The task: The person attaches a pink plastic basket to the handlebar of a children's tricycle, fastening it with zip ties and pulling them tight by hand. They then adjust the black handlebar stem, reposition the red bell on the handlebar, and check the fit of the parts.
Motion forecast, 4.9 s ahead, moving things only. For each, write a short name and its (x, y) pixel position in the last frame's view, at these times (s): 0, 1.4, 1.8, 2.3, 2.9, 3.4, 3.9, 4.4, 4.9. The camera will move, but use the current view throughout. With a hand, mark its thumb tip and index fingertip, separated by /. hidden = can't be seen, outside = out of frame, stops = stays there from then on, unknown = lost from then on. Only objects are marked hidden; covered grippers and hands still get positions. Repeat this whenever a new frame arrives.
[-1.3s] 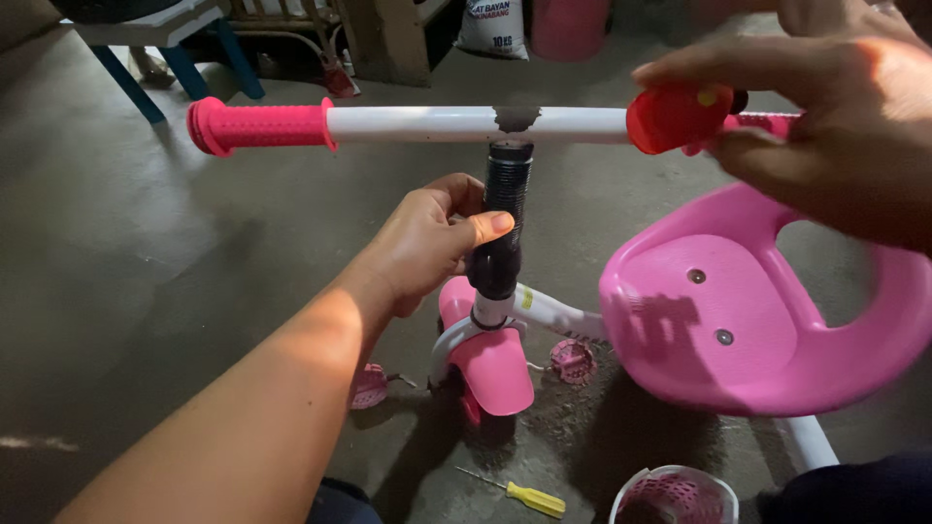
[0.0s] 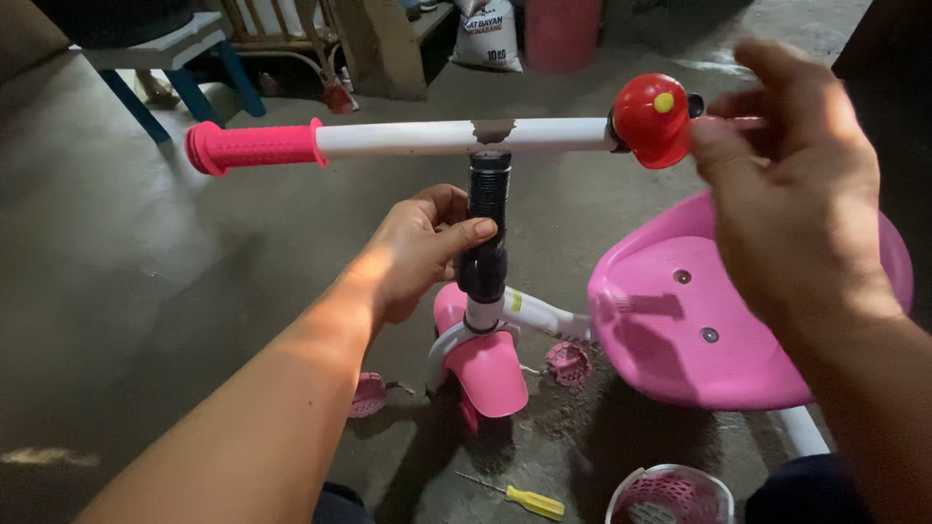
red cap-shaped bell: (654, 119) (650, 119) (653, 123) (650, 118) (647, 119) (647, 86) (637, 88) (641, 89) (634, 83)
right hand: (696, 127)/(736, 45) (694, 134)/(646, 170) (698, 142)/(675, 155) (695, 149)/(747, 75) (655, 158)/(668, 82) (646, 119)/(652, 63) (679, 121)/(688, 103) (676, 131)/(697, 105) (687, 67)/(660, 51)

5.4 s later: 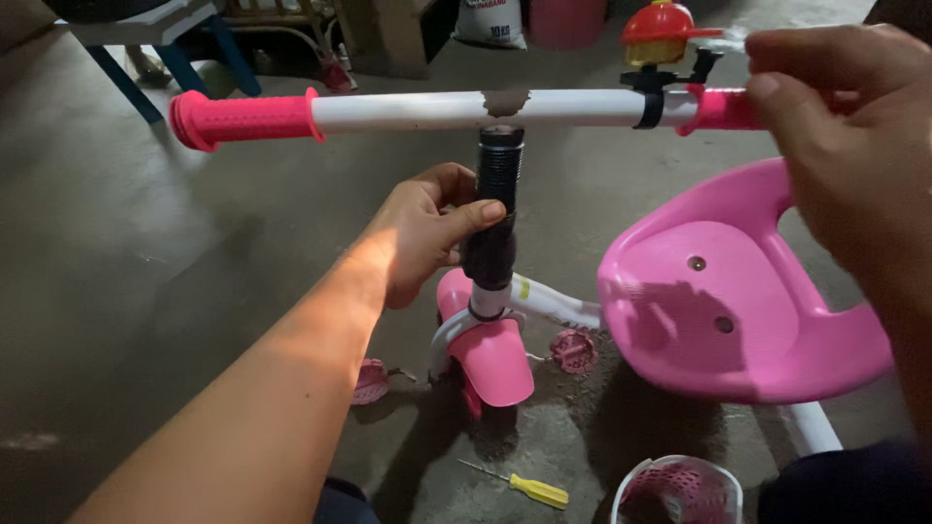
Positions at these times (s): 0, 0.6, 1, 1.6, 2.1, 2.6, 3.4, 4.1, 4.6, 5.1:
right hand: (769, 65)/(765, 49) (756, 42)/(739, 45) (751, 80)/(799, 20) (727, 54)/(726, 46) (722, 55)/(719, 37) (724, 59)/(706, 37) (686, 22)/(671, 26) (690, 150)/(734, 69) (706, 137)/(736, 131) (686, 139)/(728, 85)

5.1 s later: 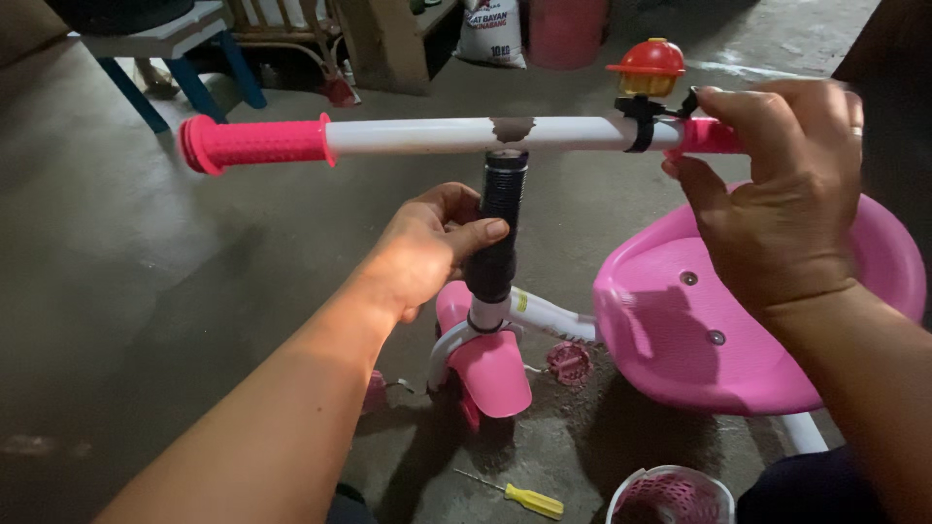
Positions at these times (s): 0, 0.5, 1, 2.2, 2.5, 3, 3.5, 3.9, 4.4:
red cap-shaped bell: (650, 79) (651, 77) (639, 78) (637, 72) (631, 75) (629, 70) (635, 75) (628, 77) (594, 81)
left hand: (502, 224)/(491, 221) (502, 223)/(494, 222) (498, 224)/(489, 221) (496, 230)/(486, 219) (495, 228)/(485, 217) (494, 219)/(486, 212) (512, 207)/(482, 184) (516, 216)/(490, 203) (525, 214)/(501, 196)
right hand: (673, 160)/(710, 112) (680, 139)/(709, 139) (668, 173)/(683, 134) (717, 81)/(717, 103) (710, 91)/(742, 102) (715, 102)/(718, 112) (652, 166)/(646, 172) (640, 116)/(610, 126) (607, 126)/(586, 136)

